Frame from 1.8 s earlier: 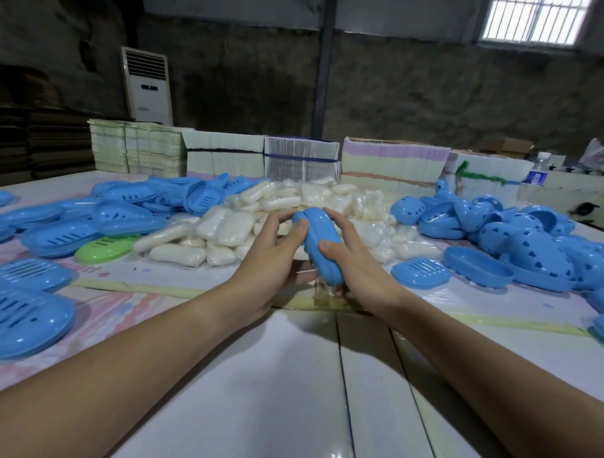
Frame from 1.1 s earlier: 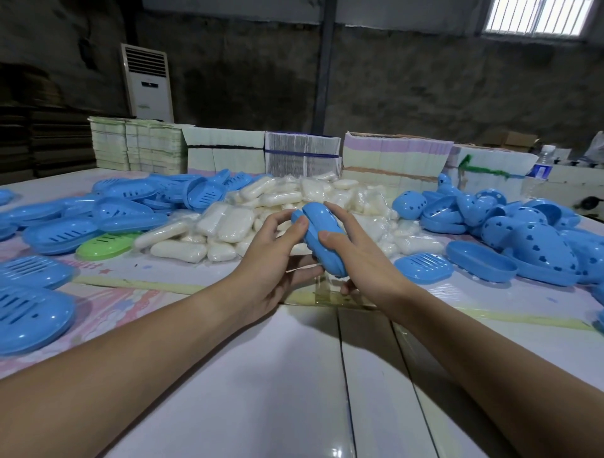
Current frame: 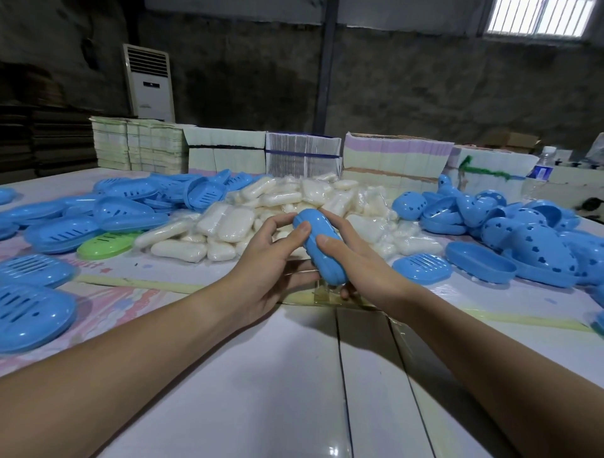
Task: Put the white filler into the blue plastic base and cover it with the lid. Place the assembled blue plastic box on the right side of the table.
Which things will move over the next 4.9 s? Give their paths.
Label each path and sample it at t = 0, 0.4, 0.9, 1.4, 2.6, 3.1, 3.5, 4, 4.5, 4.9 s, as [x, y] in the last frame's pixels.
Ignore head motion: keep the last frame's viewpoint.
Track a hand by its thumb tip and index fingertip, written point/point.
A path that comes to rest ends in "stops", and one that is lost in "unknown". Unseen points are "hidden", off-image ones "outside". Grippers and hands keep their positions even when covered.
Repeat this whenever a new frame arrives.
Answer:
blue plastic soap box: [321, 246] [319, 227] [322, 233] [337, 249] hidden hidden outside hidden hidden hidden
left hand: [310, 224]/[309, 219] [302, 210]/[308, 211] [302, 233]/[304, 218] [318, 249]/[321, 220] unknown
right hand: [319, 232]/[317, 207] [319, 249]/[323, 213] [335, 235]/[329, 219] [349, 227]/[320, 246] unknown

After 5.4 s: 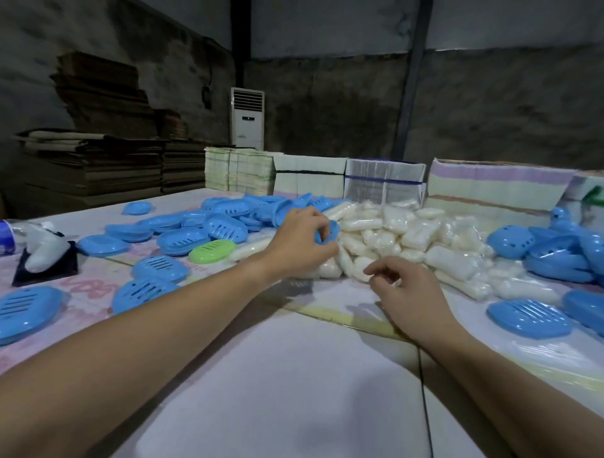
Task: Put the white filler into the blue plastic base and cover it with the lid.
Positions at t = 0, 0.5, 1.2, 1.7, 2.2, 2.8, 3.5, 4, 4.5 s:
blue slotted base: [323, 232] [367, 303] [364, 303] [360, 304] [359, 308] [365, 313] [368, 311] [395, 318] [393, 317]
wrapped white filler bar: hidden hidden hidden [373, 261] [367, 287] [364, 299] [368, 299] [393, 305] [393, 306]
blue perforated lid: [587, 311] [587, 311] [587, 311] [587, 311] [587, 311] [587, 311] [587, 311] [587, 311] [601, 311]
left hand: [334, 247]/[323, 246] [359, 271]/[363, 269] [347, 248]/[355, 249] [361, 235]/[357, 235] [341, 260]/[350, 264] [341, 302]/[346, 286] [349, 297]/[355, 282] [377, 315]/[376, 295] [376, 319]/[376, 298]
right hand: [375, 279]/[362, 274] [389, 283]/[381, 276] [388, 292]/[380, 289] [368, 293]/[379, 233] [362, 303]/[362, 269] [389, 305]/[387, 293] [388, 303]/[386, 292] [502, 303]/[460, 279] [575, 316]/[565, 292]

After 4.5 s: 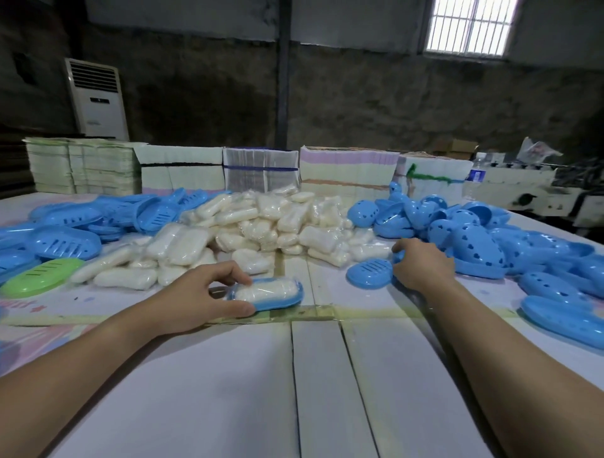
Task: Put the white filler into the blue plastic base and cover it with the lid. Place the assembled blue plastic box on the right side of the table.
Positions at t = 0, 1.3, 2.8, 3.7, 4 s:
blue slotted base: [269, 301] [280, 305] [279, 293] [281, 293] [290, 293]
wrapped white filler bar: [267, 291] [278, 297] hidden hidden hidden
blue perforated lid: [415, 257] [279, 276] [276, 279] [278, 276] [287, 276]
left hand: [253, 307]/[250, 288] [268, 313]/[268, 261] [265, 305]/[261, 276] [266, 296]/[258, 275] [271, 293]/[268, 266]
right hand: [401, 265]/[395, 248] [294, 281]/[299, 266] [286, 299]/[279, 269] [281, 293]/[286, 276] [284, 285]/[271, 271]

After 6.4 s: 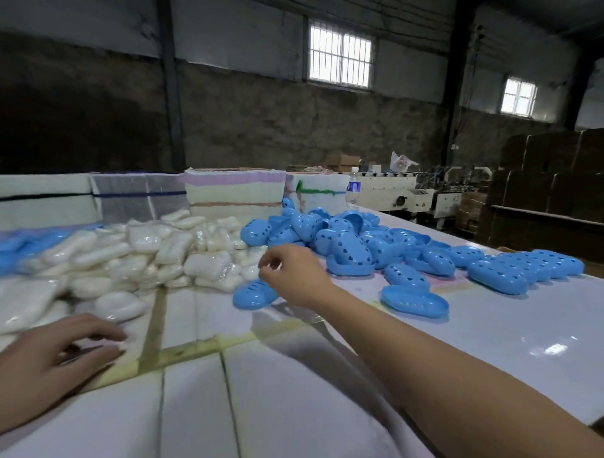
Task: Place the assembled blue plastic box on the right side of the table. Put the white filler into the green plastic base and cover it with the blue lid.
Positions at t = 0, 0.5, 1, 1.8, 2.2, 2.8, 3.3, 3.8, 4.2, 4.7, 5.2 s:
green slotted base: outside outside outside outside outside outside [103, 361] [93, 362] [99, 360] [102, 359] [112, 362]
wrapped white filler bar: [24, 304] [24, 304] [24, 304] [24, 304] [24, 304] [24, 304] [24, 304] [24, 297] [32, 302] [44, 310] [103, 338]

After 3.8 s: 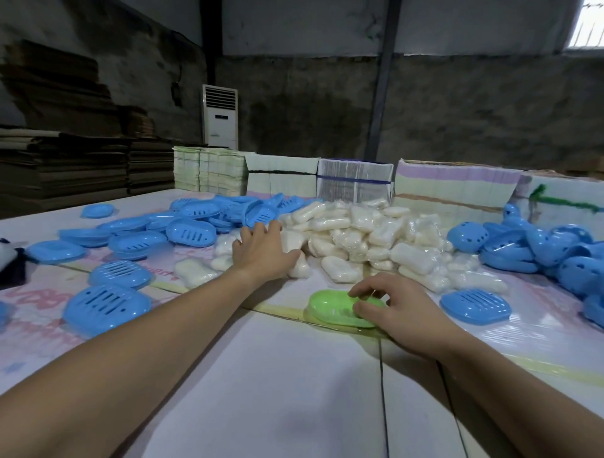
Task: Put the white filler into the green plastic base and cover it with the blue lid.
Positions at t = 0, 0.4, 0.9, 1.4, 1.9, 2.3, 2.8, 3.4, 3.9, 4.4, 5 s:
green slotted base: [343, 309] [343, 309] [343, 308] [347, 314] [345, 316] [351, 318] [359, 318] [375, 317] stops
wrapped white filler bar: [289, 242] [292, 246] [298, 255] [345, 292] [344, 303] [351, 305] [360, 306] [374, 306] [380, 306] [378, 308] [371, 303]
blue perforated lid: outside outside outside outside outside outside outside outside outside outside [380, 280]
left hand: [298, 251]/[278, 231] [292, 255]/[282, 233] [303, 265]/[292, 242] [339, 303]/[339, 274] [326, 310]/[339, 288] [327, 312]/[342, 292] [346, 306]/[356, 294] [356, 316]/[367, 292] [358, 319]/[372, 296] [355, 324]/[363, 295] [361, 326]/[361, 278]
right hand: [353, 305]/[347, 297] [361, 299]/[352, 289] [361, 296]/[353, 287] [384, 277]/[372, 272] [362, 318]/[361, 297] [371, 320]/[369, 294] [378, 318]/[377, 296] [419, 275]/[420, 266] outside [586, 279]/outside [383, 295]/[378, 255]

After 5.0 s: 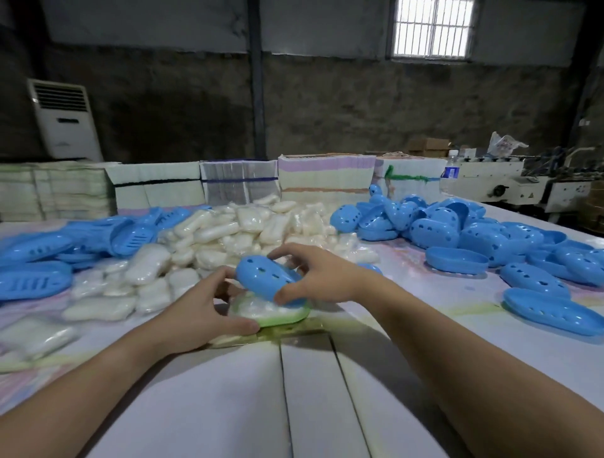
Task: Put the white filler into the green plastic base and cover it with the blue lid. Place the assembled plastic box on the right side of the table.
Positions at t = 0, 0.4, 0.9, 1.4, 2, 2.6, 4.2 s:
green slotted base: [274, 316] [266, 317] [263, 300] [261, 297] [258, 290] [262, 289] hidden
wrapped white filler bar: [264, 306] [247, 308] [242, 287] hidden hidden hidden hidden
blue perforated lid: [270, 280] [266, 297] [261, 291] [252, 292] [247, 295] [248, 294] hidden
left hand: [258, 332]/[253, 283] [258, 324]/[245, 274] [253, 300]/[239, 263] [248, 283]/[240, 266] [249, 271]/[249, 260] [251, 271]/[252, 252] unknown
right hand: [275, 294]/[265, 255] [279, 312]/[266, 268] [275, 304]/[268, 259] [269, 301]/[261, 256] stops

